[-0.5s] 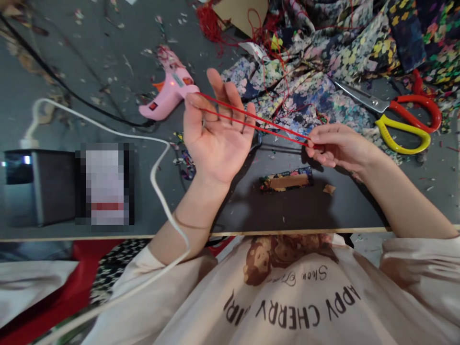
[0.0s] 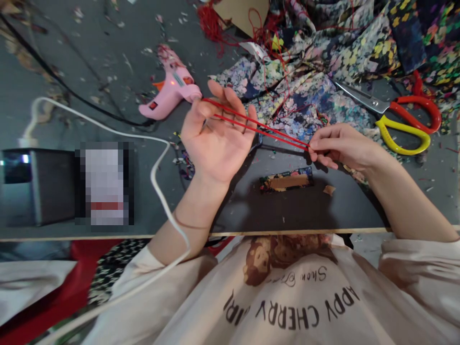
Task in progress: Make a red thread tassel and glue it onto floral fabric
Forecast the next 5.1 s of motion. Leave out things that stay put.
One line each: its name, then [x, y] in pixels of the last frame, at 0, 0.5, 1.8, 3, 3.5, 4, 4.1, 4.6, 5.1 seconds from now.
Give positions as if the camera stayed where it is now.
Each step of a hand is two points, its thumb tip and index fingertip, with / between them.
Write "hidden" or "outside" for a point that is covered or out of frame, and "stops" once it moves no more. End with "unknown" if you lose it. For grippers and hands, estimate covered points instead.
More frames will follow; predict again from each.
red thread bundle: [257, 127] [270, 123] [243, 122] [288, 150] [292, 153] [284, 150] [284, 151] [293, 157] [288, 156]
left hand: [202, 102]/[203, 106] [218, 111]/[207, 118] [174, 88]/[177, 94] [285, 146]/[282, 158] [295, 160]/[291, 172] [298, 173]/[290, 183] [297, 172]/[289, 182] [298, 164]/[292, 175] [300, 158]/[292, 166]
right hand: [304, 150]/[314, 153] [321, 126]/[329, 132] [308, 144]/[314, 149] [312, 133]/[307, 132] [299, 159]/[289, 159] [295, 169]/[283, 167] [296, 168]/[289, 168] [305, 158]/[305, 162] [303, 157]/[303, 161]

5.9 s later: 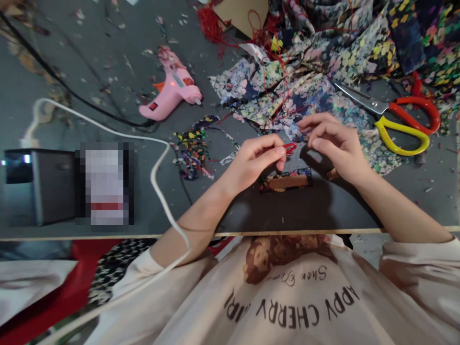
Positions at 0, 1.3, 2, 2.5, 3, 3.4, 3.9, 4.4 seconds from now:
red thread bundle: [287, 149] [291, 152] [289, 146] [286, 143] [280, 138] [283, 138] [285, 140] [287, 142]
scissors with red and yellow handles: [390, 114] [390, 114] [389, 112] [397, 110] [374, 150] [345, 200] [346, 190] [353, 191]
left hand: [288, 149]/[281, 163] [293, 155]/[292, 164] [286, 148]/[284, 163] [283, 144]/[283, 159] [277, 139]/[279, 150] [278, 141]/[279, 151] [281, 142]/[278, 153] [283, 146]/[287, 150]
right hand: [310, 140]/[309, 150] [296, 151]/[297, 156] [404, 128]/[401, 91] [399, 124]/[408, 94] unknown

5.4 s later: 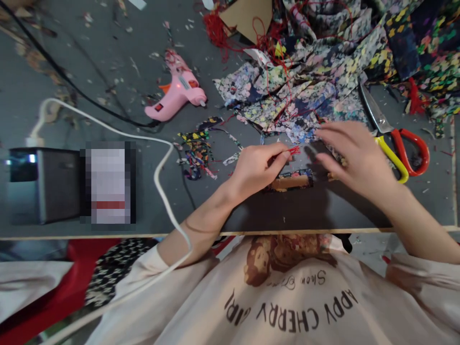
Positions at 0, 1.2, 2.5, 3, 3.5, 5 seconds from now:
red thread bundle: [293, 150] [297, 151] [280, 149] [277, 146] [282, 151] [295, 163]
left hand: [288, 151]/[288, 162] [297, 152]/[289, 167] [263, 123]/[284, 138] [252, 116]/[282, 131] [270, 131]/[275, 141] [304, 160]/[296, 174]
right hand: [332, 147]/[329, 129] [312, 147]/[306, 156] [292, 158]/[288, 166] [288, 163]/[287, 165] [291, 160]/[289, 166] [307, 159]/[300, 160]

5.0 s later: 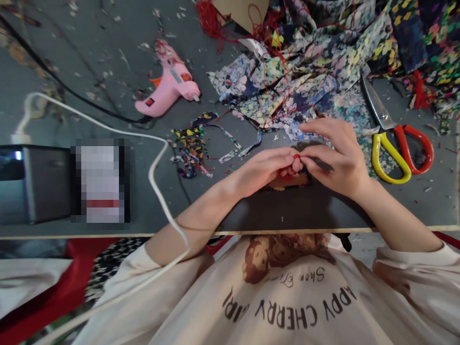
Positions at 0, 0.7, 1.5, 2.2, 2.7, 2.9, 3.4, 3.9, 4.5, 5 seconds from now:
red thread bundle: [293, 161] [293, 161] [286, 159] [280, 151] [280, 151] [287, 162] [291, 168] [293, 170] [293, 156] [292, 157]
left hand: [302, 158]/[294, 172] [303, 156]/[290, 172] [298, 152]/[287, 166] [281, 138]/[273, 151] [279, 134]/[277, 144] [296, 151]/[289, 162] [305, 164]/[292, 179] [308, 164]/[293, 179] [295, 153]/[286, 164] [295, 153]/[290, 164]
right hand: [306, 157]/[298, 158] [307, 151]/[300, 143] [321, 137]/[318, 130] [298, 156]/[301, 164] [324, 137]/[312, 143] [310, 145]/[302, 148] [301, 163]/[302, 169] [309, 163]/[314, 168] [323, 143]/[317, 149] [328, 147]/[326, 159]

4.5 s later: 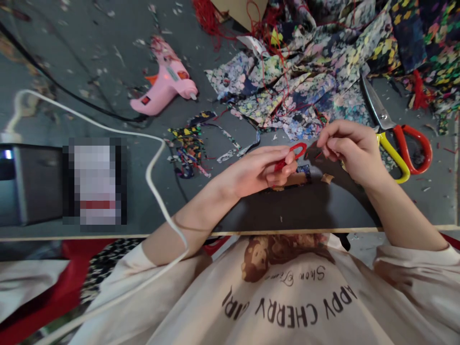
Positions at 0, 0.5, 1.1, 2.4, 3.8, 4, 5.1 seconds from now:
left hand: [294, 152]/[285, 164] [294, 153]/[289, 164] [295, 154]/[288, 167] [292, 155]/[288, 167] [304, 159]/[291, 172] [303, 157]/[290, 171] [295, 154]/[287, 166]
right hand: [322, 143]/[317, 149] [327, 147]/[325, 159] [320, 147]/[312, 157] [324, 144]/[317, 151] [326, 159]/[326, 168] [323, 163]/[320, 172] [320, 152]/[314, 144]

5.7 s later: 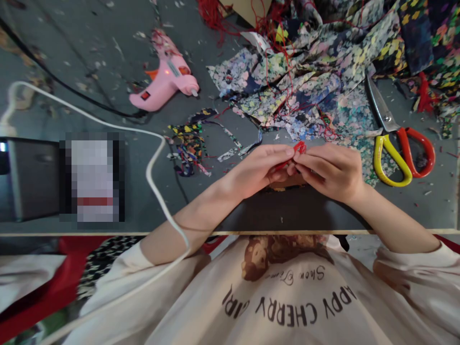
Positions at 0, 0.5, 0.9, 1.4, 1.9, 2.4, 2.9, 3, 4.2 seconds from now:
red thread bundle: [295, 154] [298, 157] [287, 146] [287, 144] [287, 146] [294, 158] [300, 162] [300, 162] [296, 158]
left hand: [305, 152]/[292, 168] [307, 159]/[297, 172] [290, 144]/[295, 154] [284, 142]/[290, 150] [287, 143]/[291, 153] [303, 159]/[298, 170] [312, 164]/[299, 180] [312, 165]/[300, 180] [302, 161]/[291, 170]
right hand: [300, 166]/[290, 163] [305, 160]/[302, 167] [330, 134]/[321, 121] [326, 146]/[312, 129] [319, 152]/[298, 147] [303, 155]/[300, 139] [298, 160]/[296, 161] [299, 160]/[298, 162] [307, 152]/[313, 149]

